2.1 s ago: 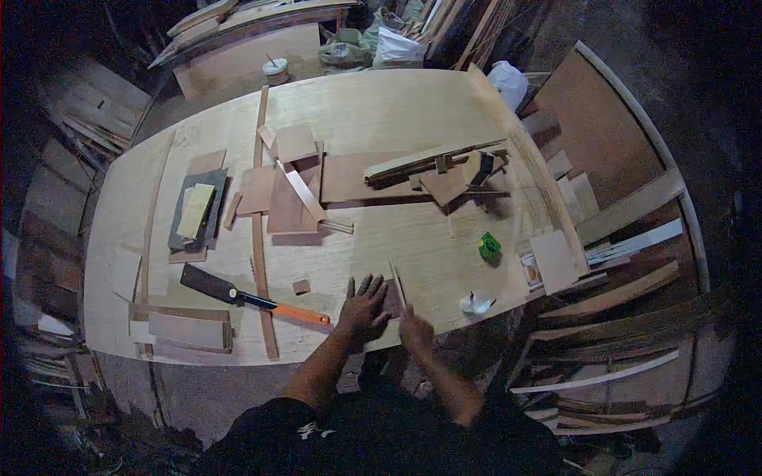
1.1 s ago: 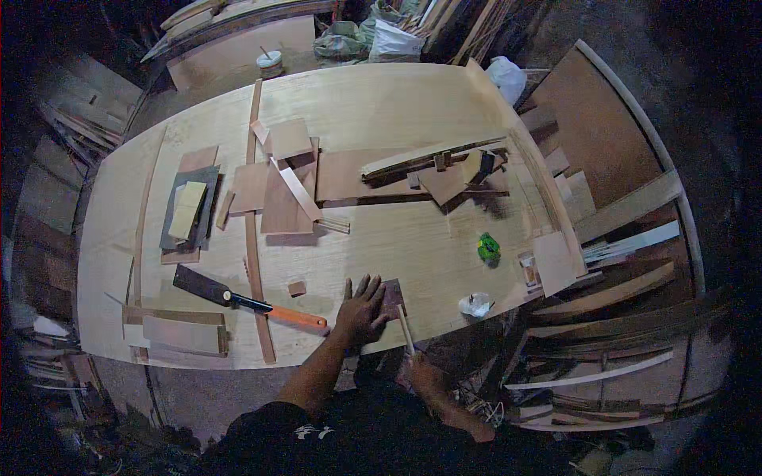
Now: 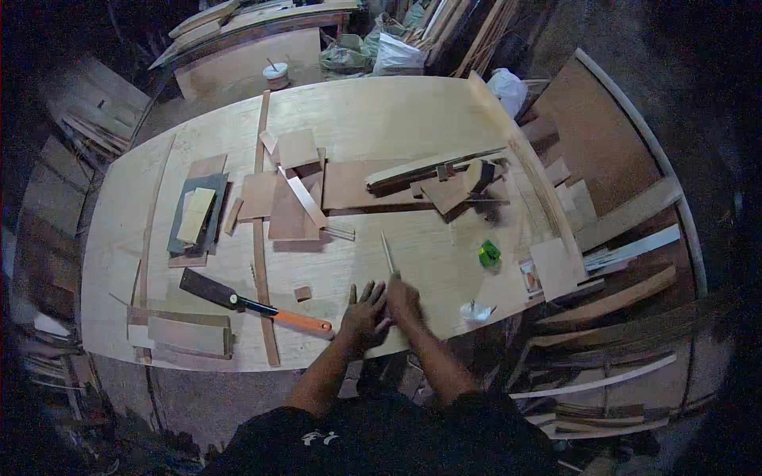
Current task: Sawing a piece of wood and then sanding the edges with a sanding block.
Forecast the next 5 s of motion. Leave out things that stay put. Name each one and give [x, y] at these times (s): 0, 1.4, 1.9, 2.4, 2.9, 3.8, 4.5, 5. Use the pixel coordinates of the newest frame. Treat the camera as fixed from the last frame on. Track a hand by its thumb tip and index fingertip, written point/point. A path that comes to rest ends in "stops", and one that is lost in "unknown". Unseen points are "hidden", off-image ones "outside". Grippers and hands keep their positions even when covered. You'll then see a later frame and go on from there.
thin flat wooden strip: [394, 278] [411, 353] [392, 241] [412, 359] [395, 244] [389, 243] [397, 293] [387, 242]
right hand: [391, 284]/[398, 284] [406, 364]/[417, 357] [391, 252]/[396, 247] [408, 364]/[416, 361] [395, 251]/[399, 250] [388, 247]/[394, 249] [393, 303]/[398, 299] [386, 249]/[390, 245]

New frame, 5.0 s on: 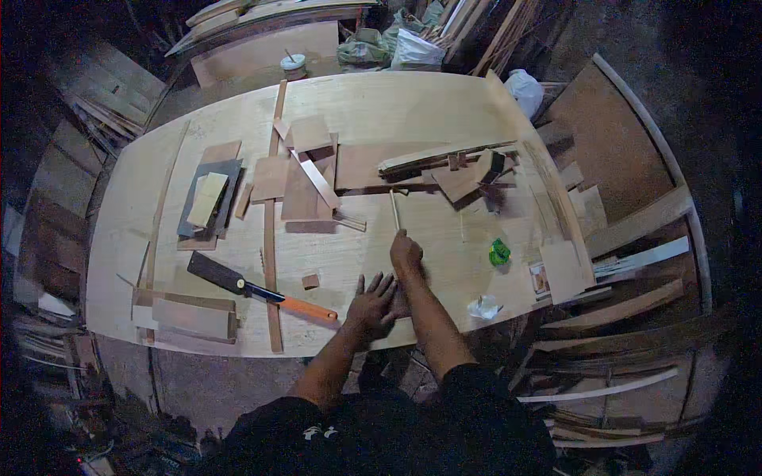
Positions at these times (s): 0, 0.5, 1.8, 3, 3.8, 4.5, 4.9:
thin flat wooden strip: [400, 232] [417, 346] [442, 296] [447, 310] [455, 318] [436, 301] [440, 300]
right hand: [399, 239]/[403, 235] [415, 349]/[422, 347] [433, 296]/[436, 292] [450, 309]/[440, 286] [465, 304]/[439, 291] [421, 312]/[429, 289] [420, 314]/[431, 287]

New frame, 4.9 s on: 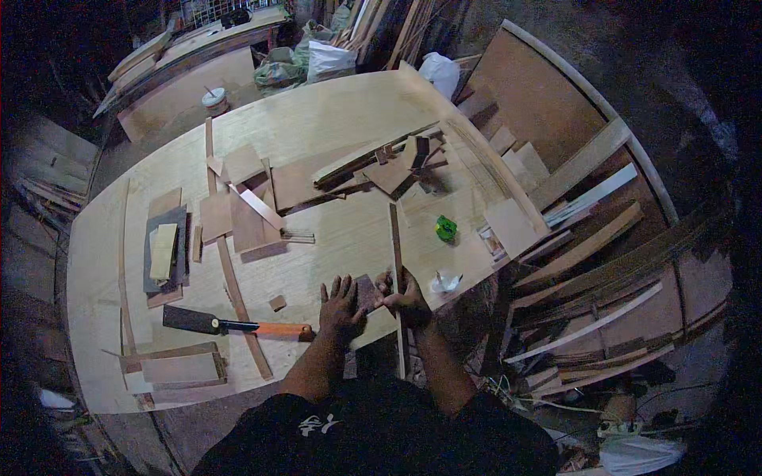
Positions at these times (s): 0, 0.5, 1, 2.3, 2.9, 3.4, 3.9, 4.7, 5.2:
thin flat wooden strip: [399, 286] [387, 306] [382, 301] [385, 312] [384, 316] [357, 238] [399, 340] [388, 331] [352, 237]
right hand: [384, 304]/[387, 277] [378, 299]/[384, 290] [378, 300]/[387, 299] [379, 312]/[387, 311] [378, 318]/[386, 317] [353, 239]/[361, 243] [399, 343]/[404, 336] [389, 330]/[396, 327] [348, 240]/[356, 241]

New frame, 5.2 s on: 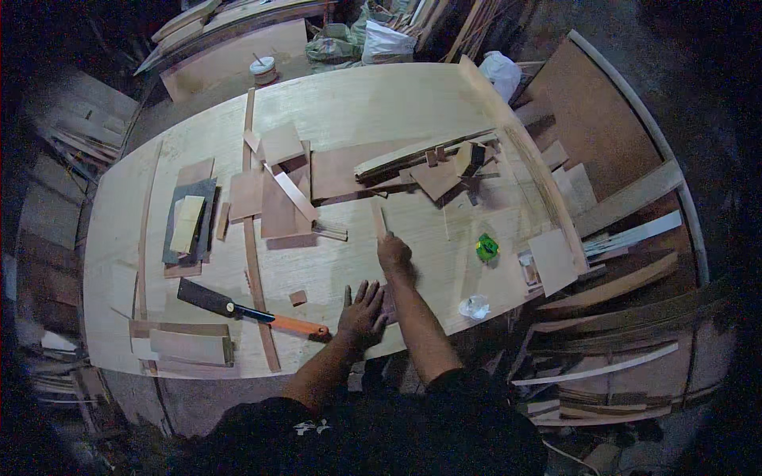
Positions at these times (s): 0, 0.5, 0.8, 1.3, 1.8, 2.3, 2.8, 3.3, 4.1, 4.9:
thin flat wooden strip: [385, 239] [409, 357] [385, 244] [406, 348] [381, 230] [412, 358] [385, 235] [393, 323] [404, 355] [398, 300]
right hand: [380, 242]/[388, 243] [404, 359]/[413, 361] [378, 242]/[387, 244] [401, 354]/[409, 354] [376, 234]/[385, 236] [408, 360]/[415, 358] [379, 240]/[386, 243] [395, 328]/[400, 328] [399, 354]/[407, 353] [402, 280]/[395, 282]

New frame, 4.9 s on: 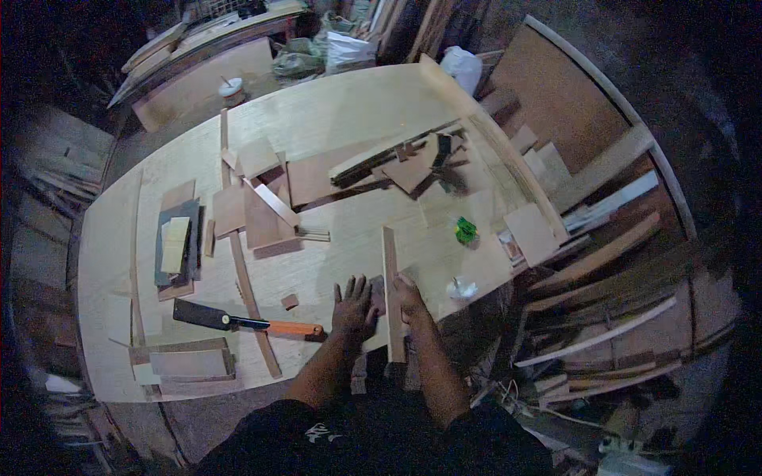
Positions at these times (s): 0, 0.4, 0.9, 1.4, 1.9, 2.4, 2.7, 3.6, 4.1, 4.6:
thin flat wooden strip: [392, 290] [413, 296] [426, 305] [420, 307] [422, 311] [416, 314] [416, 296] [403, 291] [412, 291] [416, 292]
right hand: [393, 271]/[387, 274] [404, 295]/[407, 289] [427, 303]/[417, 281] [434, 303]/[405, 296] [426, 313]/[406, 301] [407, 306]/[402, 299] [405, 299]/[401, 292] [408, 300]/[400, 280] [400, 305]/[413, 276] [419, 305]/[407, 279]

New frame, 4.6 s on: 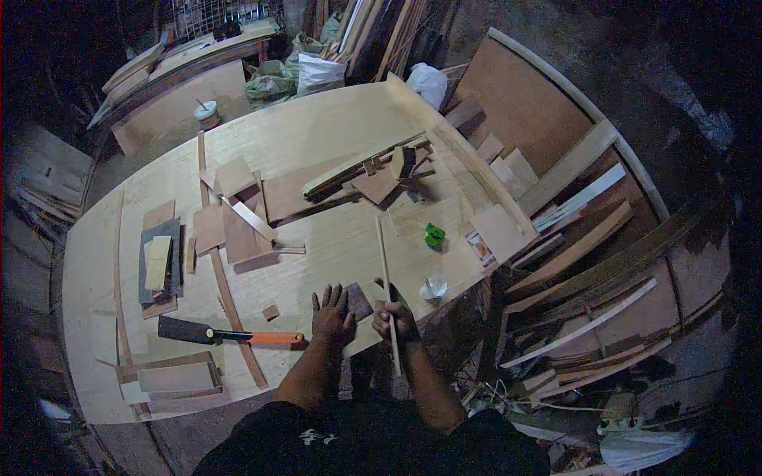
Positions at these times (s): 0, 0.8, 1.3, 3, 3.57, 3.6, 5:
thin flat wooden strip: [388, 293] [368, 304] [385, 339] [359, 290] [351, 254] [348, 246] [381, 342]
right hand: [392, 304]/[379, 282] [366, 306]/[375, 301] [386, 344]/[396, 340] [360, 290]/[368, 288] [348, 253]/[357, 252] [345, 246]/[354, 246] [378, 343]/[386, 335]

